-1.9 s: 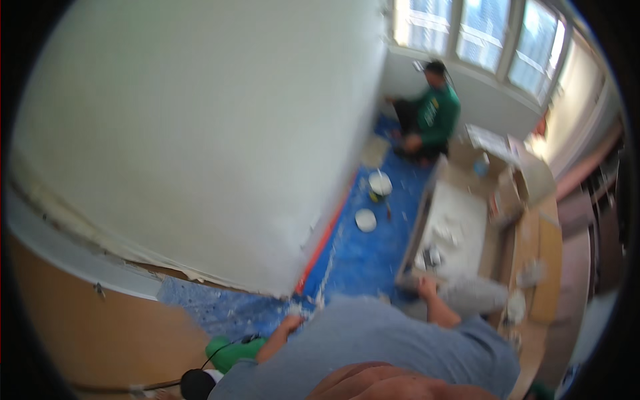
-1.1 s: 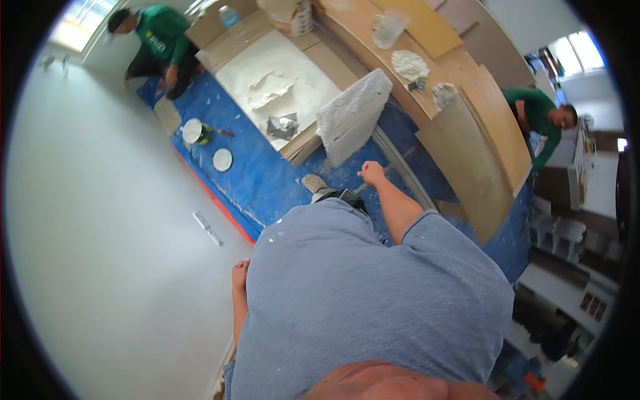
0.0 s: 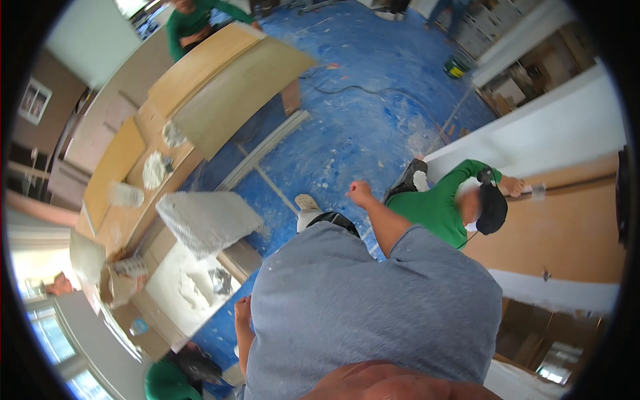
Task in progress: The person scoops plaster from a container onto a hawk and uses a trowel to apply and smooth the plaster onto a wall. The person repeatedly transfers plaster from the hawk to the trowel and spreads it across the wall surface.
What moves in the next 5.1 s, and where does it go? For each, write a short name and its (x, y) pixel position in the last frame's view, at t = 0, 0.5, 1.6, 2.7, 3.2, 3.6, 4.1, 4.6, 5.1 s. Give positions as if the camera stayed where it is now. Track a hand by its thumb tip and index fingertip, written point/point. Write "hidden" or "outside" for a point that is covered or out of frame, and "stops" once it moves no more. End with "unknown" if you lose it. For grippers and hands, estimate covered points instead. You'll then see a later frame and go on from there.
left hand: (250, 297)/(253, 302) (253, 220)/(253, 225) (351, 43)/(349, 45) (434, 17)/(429, 16) (457, 29)/(453, 26) (453, 32)/(450, 28) (450, 25)/(449, 21) (451, 25)/(450, 22) (455, 27)/(454, 24)
right hand: (345, 193)/(352, 192) (370, 162)/(375, 163) (399, 156)/(398, 159) (450, 75)/(449, 75) (460, 62)/(459, 65) (455, 56)/(454, 57) (450, 70)/(443, 70) (459, 62)/(455, 64) (459, 52)/(456, 54)

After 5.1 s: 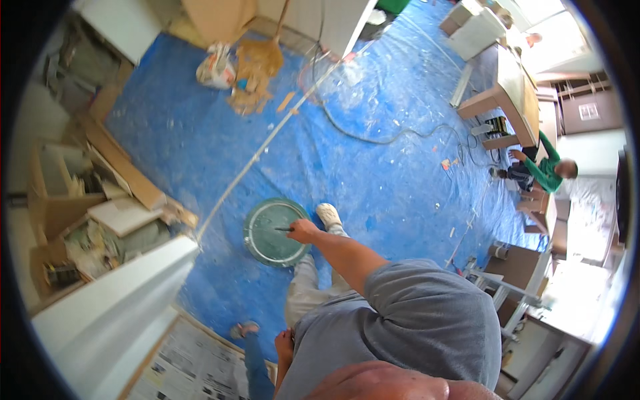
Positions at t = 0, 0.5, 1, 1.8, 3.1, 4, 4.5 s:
green lidded bucket: (277, 232) (381, 177) (450, 175) (476, 133) (419, 2) stops
left hand: (287, 327)/(290, 336) (283, 246)/(278, 257) (317, 132)/(306, 138) (417, 29)/(409, 30) (445, 15)/(447, 17) outside (458, 4)/(455, 3)
right hand: (287, 236)/(291, 232) (381, 189)/(383, 190) (449, 181)/(449, 184) (480, 136)/(480, 142) (425, 4)/(423, 6) (463, 19)/(464, 21) (470, 18)/(471, 18)

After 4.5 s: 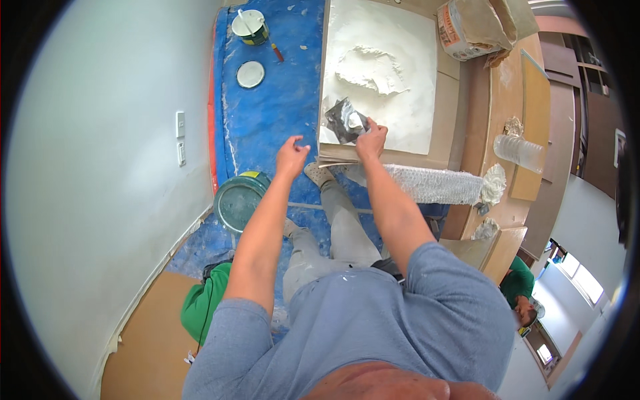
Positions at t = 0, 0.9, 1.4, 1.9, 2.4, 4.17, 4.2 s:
green lidded bucket: (240, 201) (240, 201) (240, 201) (240, 201) (250, 195) (223, 361) (223, 361)
metal plate with plaster lump (hawk): (343, 120) (338, 117) (307, 122) (228, 264) (295, 305) (187, 367) (179, 364)
flat metal scraper blade (trowel): (358, 123) (354, 122) (324, 111) (231, 238) (302, 289) (178, 331) (169, 328)
left hand: (310, 149)/(302, 140) (322, 117)/(318, 116) (293, 131)/(295, 132) (234, 274)/(233, 268) (303, 313)/(304, 307) (194, 360)/(190, 352) (188, 358)/(183, 350)
right hand: (367, 136)/(370, 119) (359, 138)/(364, 125) (338, 141)/(339, 128) (289, 200)/(287, 194) (277, 199)/(279, 194) (200, 348)/(191, 338) (192, 345)/(184, 336)

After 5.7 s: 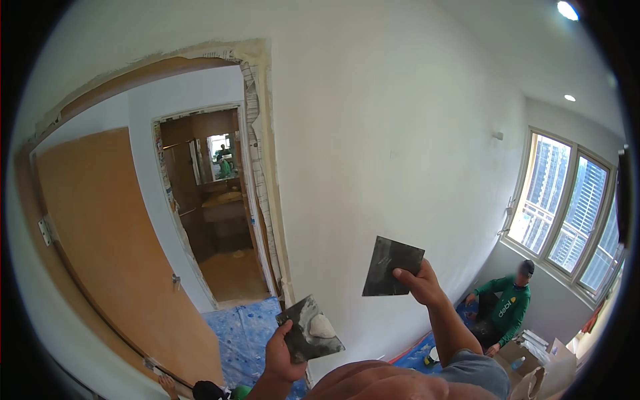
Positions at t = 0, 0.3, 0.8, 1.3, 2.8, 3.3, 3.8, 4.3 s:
metal plate with plaster lump (hawk): (310, 330) (308, 280) (309, 253) (315, 255) (322, 269) (332, 270) (266, 291) (234, 350)
flat metal scraper blade (trowel): (392, 267) (400, 232) (382, 217) (375, 225) (396, 228) (385, 243) (420, 44) outside
left hand: (289, 322)/(302, 315) (278, 275)/(295, 263) (294, 278)/(288, 234) (290, 230)/(307, 234) (292, 257)/(314, 250) (310, 251)/(326, 250) (244, 283)/(256, 271) (212, 348)/(232, 347)
right hand: (395, 272)/(390, 262) (403, 240)/(394, 224) (391, 244)/(372, 237) (384, 251)/(361, 249) (401, 244)/(381, 244) (402, 260)/(374, 268) (422, 42)/(422, 28) outside

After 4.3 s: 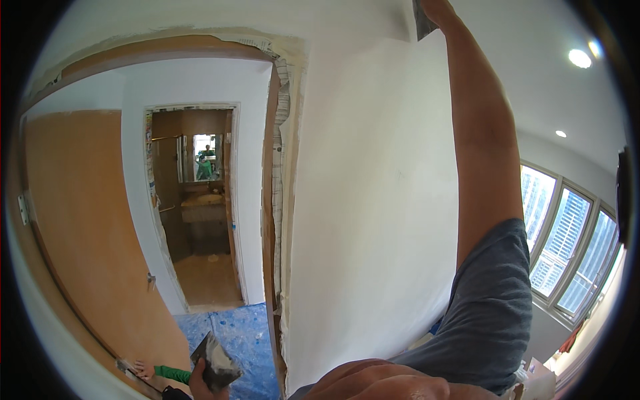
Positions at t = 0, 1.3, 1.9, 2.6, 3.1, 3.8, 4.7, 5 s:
metal plate with plaster lump (hawk): (216, 362) (204, 366) (209, 355) (208, 364) (219, 352) (220, 357) (256, 309) (335, 266)
flat metal scraper blade (trowel): (423, 18) outside hidden hidden (374, 18) hidden (418, 48) (439, 95)
left hand: (194, 359)/(213, 358) (182, 366)/(204, 370) (189, 355)/(210, 358) (187, 363)/(209, 365) (199, 349)/(221, 354) (199, 355)/(223, 358) (241, 324)/(226, 300) (305, 266)/(314, 252)
right hand: outside/(423, 4) outside outside outside (374, 13)/outside outside (415, 46)/(397, 26) (444, 109)/(444, 101)

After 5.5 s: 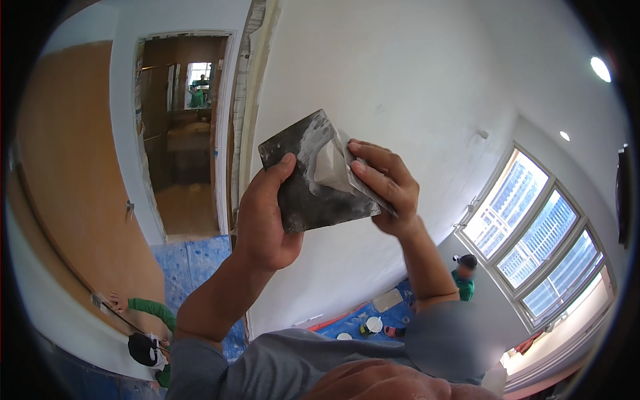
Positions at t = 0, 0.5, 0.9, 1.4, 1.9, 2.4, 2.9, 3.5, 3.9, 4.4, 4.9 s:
metal plate with plaster lump (hawk): (316, 173) (300, 185) (244, 200) (182, 282) (176, 277) (178, 272) (184, 265) (175, 273) (177, 273) (182, 262) (212, 226)
flat metal scraper blade (trowel): (364, 176) (371, 163) outside hidden hidden hidden outside outside outside outside (373, 38)
left hand: (287, 155)/(311, 150) (284, 159)/(308, 160) (214, 187)/(231, 177) (165, 280)/(181, 281) (156, 276)/(172, 279) (159, 270)/(178, 275) (163, 263)/(181, 272) (156, 271)/(170, 271) (159, 269)/(175, 273) (164, 258)/(175, 259) (185, 220)/(202, 202)
right hand: (358, 186)/(347, 164) (379, 190)/(351, 188) (470, 3)/outside outside outside outside outside unknown

